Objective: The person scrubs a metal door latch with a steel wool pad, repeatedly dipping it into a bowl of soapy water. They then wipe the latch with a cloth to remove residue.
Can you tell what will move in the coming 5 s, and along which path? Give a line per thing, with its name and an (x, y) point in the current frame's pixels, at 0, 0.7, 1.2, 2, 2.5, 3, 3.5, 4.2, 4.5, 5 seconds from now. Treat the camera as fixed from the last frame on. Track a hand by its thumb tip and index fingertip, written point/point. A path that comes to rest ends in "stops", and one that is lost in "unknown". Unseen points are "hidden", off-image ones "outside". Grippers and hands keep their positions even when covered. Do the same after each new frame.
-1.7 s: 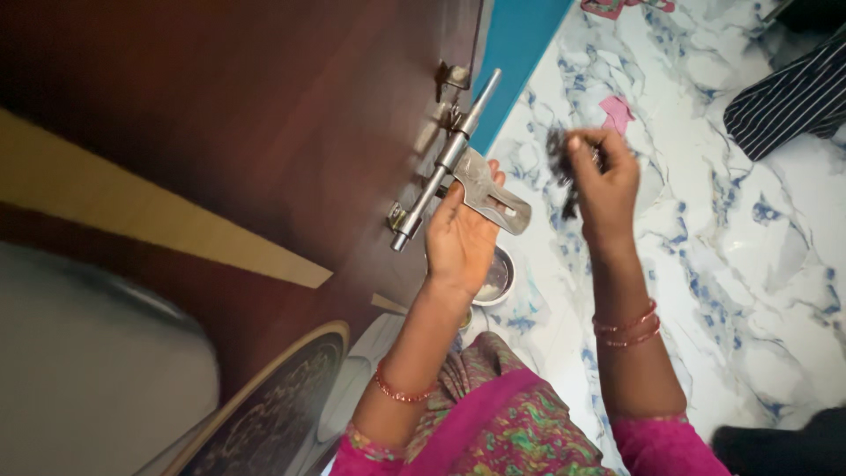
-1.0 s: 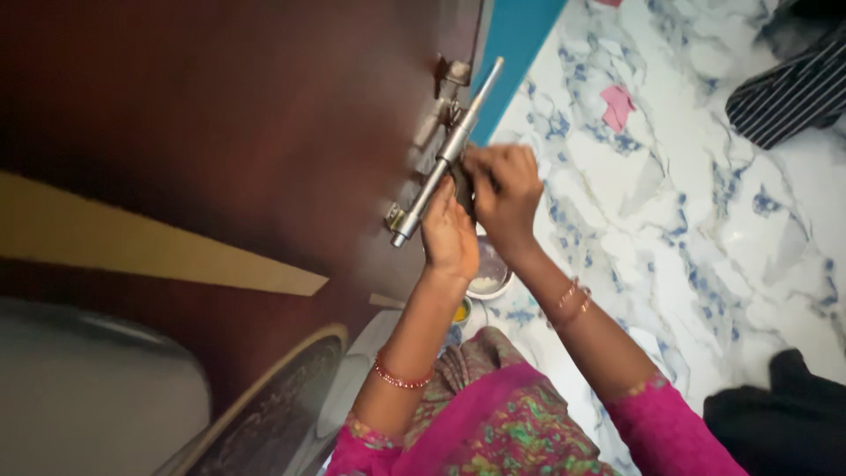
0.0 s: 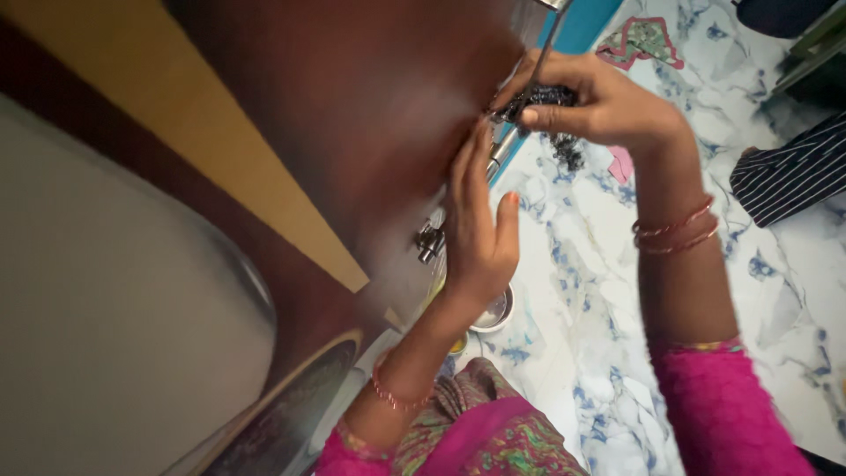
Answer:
steel wool pad: (550, 111) (560, 110) (510, 92) (627, 66) (541, 81) (584, 44) (584, 22) (609, 57) (545, 14) (536, 79)
left hand: (508, 198)/(479, 134) (498, 184)/(490, 118) (469, 186)/(463, 139) (478, 192)/(478, 136) (479, 198)/(475, 139) (480, 189)/(478, 131) stops
right hand: (522, 124)/(502, 107) (548, 130)/(517, 102) (510, 114)/(515, 97) (594, 59)/(644, 49) (571, 18)/(574, 27) outside/(582, 5) outside/(551, 4) (588, 18)/(579, 12) (594, 16)/outside (522, 151)/(508, 134)

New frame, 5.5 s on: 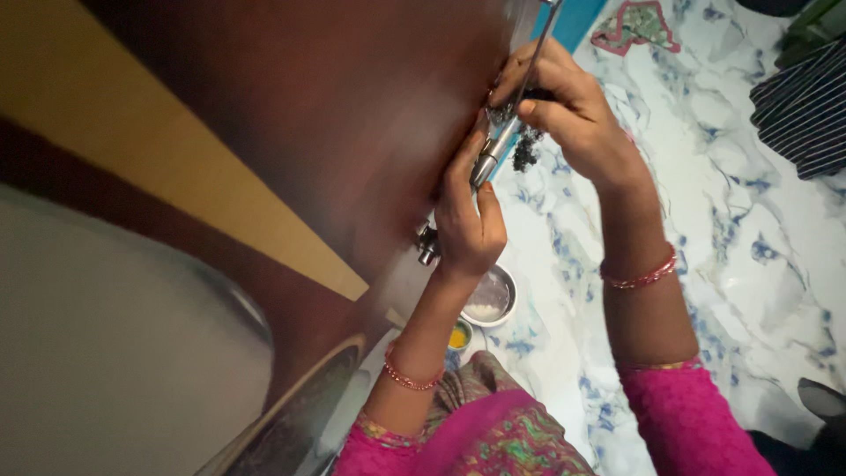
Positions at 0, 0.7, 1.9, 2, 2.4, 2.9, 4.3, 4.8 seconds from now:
left hand: (479, 187)/(473, 137) (464, 185)/(469, 157) (459, 187)/(464, 162) (463, 188)/(464, 164) (461, 188)/(463, 163) (456, 185)/(459, 166) (469, 193)/(470, 170) (472, 197)/(476, 170)
right hand: (526, 108)/(503, 103) (504, 119)/(512, 94) (510, 130)/(518, 111) (506, 136)/(505, 106) (488, 140)/(495, 134) (483, 140)/(483, 123) (497, 142)/(501, 135) (487, 126)/(494, 121)

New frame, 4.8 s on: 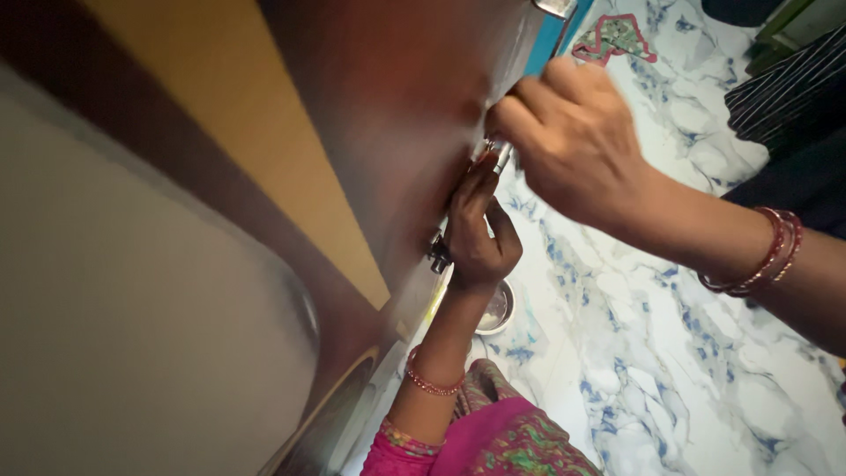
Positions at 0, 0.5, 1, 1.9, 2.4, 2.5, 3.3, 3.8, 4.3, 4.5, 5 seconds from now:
steel wool pad: hidden hidden hidden hidden hidden hidden (504, 138) (505, 150) (499, 152) stops
left hand: (487, 200)/(491, 173) (476, 201)/(478, 178) (483, 201)/(487, 179) (485, 198)/(489, 176) (482, 201)/(488, 174) (483, 200)/(491, 177) (497, 216)/(488, 204) (496, 213)/(493, 201) (503, 219)/(495, 202) (504, 218)/(495, 195) (506, 218)/(500, 201)
right hand: (505, 128)/(512, 123) (506, 140)/(511, 135) (514, 144)/(518, 137) (523, 142)/(526, 131) (517, 142)/(518, 131) (516, 147)/(524, 138) (495, 163)/(503, 146) (507, 142)/(515, 126) (511, 128)/(519, 115) (491, 166)/(502, 145) (519, 123)/(526, 110)

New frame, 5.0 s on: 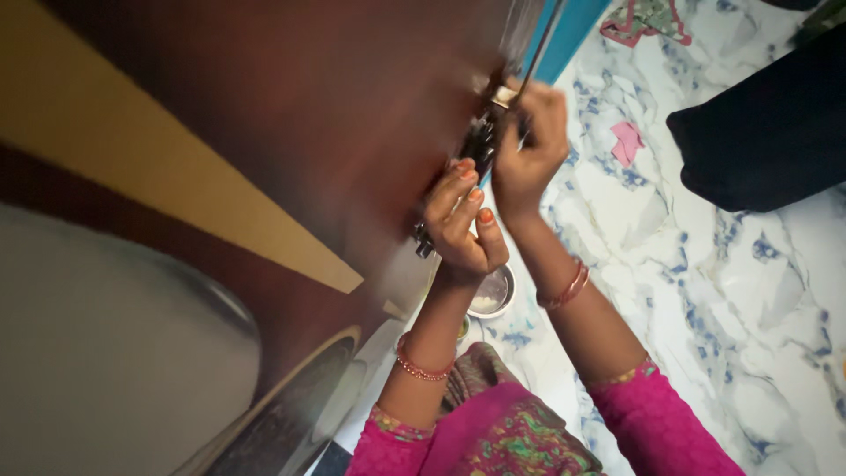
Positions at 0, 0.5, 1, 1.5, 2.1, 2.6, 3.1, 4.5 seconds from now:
steel wool pad: (484, 138) (492, 120) (482, 167) (490, 195) (460, 236) (439, 342) (422, 365) hidden
left hand: (484, 207)/(476, 190) (479, 209)/(468, 189) (473, 211)/(455, 187) (464, 235)/(461, 214) (455, 213)/(458, 209) (440, 337)/(433, 317) (428, 381)/(421, 363) (461, 319)/(464, 312)
right hand: (505, 102)/(513, 88) (521, 83)/(523, 80) (484, 161)/(480, 147) (503, 188)/(505, 185) (459, 243)/(459, 225) (444, 336)/(445, 335) (423, 361)/(426, 361) (488, 293)/(476, 288)

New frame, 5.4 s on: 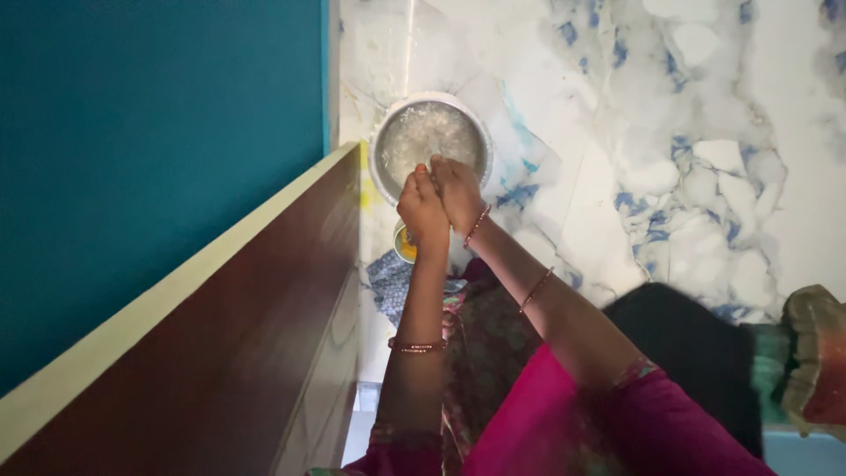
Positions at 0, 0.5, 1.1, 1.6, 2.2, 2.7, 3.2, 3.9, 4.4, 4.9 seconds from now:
purple striped cloth: (434, 182) (441, 198) (350, 309) hidden hidden outside hidden hidden hidden outside
left hand: (420, 168)/(431, 172) (434, 207)/(407, 186) (306, 371)/(291, 358) outside outside outside outside outside outside outside
right hand: (437, 160)/(432, 180) (470, 182)/(470, 173) (332, 218)/(343, 206) unknown

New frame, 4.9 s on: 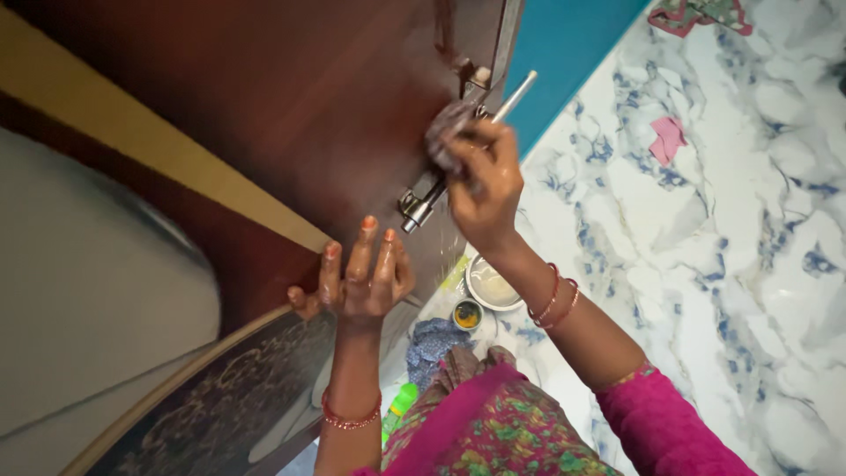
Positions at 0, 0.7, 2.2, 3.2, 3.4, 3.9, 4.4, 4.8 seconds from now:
purple striped cloth: (452, 135) (445, 144) (522, 118) (521, 110) (462, 155) (442, 169) (453, 191) (445, 216)
left hand: (393, 237)/(390, 235) (397, 252)/(392, 249) (420, 212)/(407, 205) (415, 202)/(412, 208) (417, 204)/(411, 210) (409, 205)/(406, 213) (402, 213)/(404, 233) (422, 261)/(409, 254)
right hand: (460, 167)/(449, 137) (459, 172)/(447, 153) (554, 64)/(557, 53) (520, 133)/(530, 99) (472, 178)/(466, 146) (451, 206)/(433, 173) (467, 216)/(444, 200) (454, 231)/(446, 204)

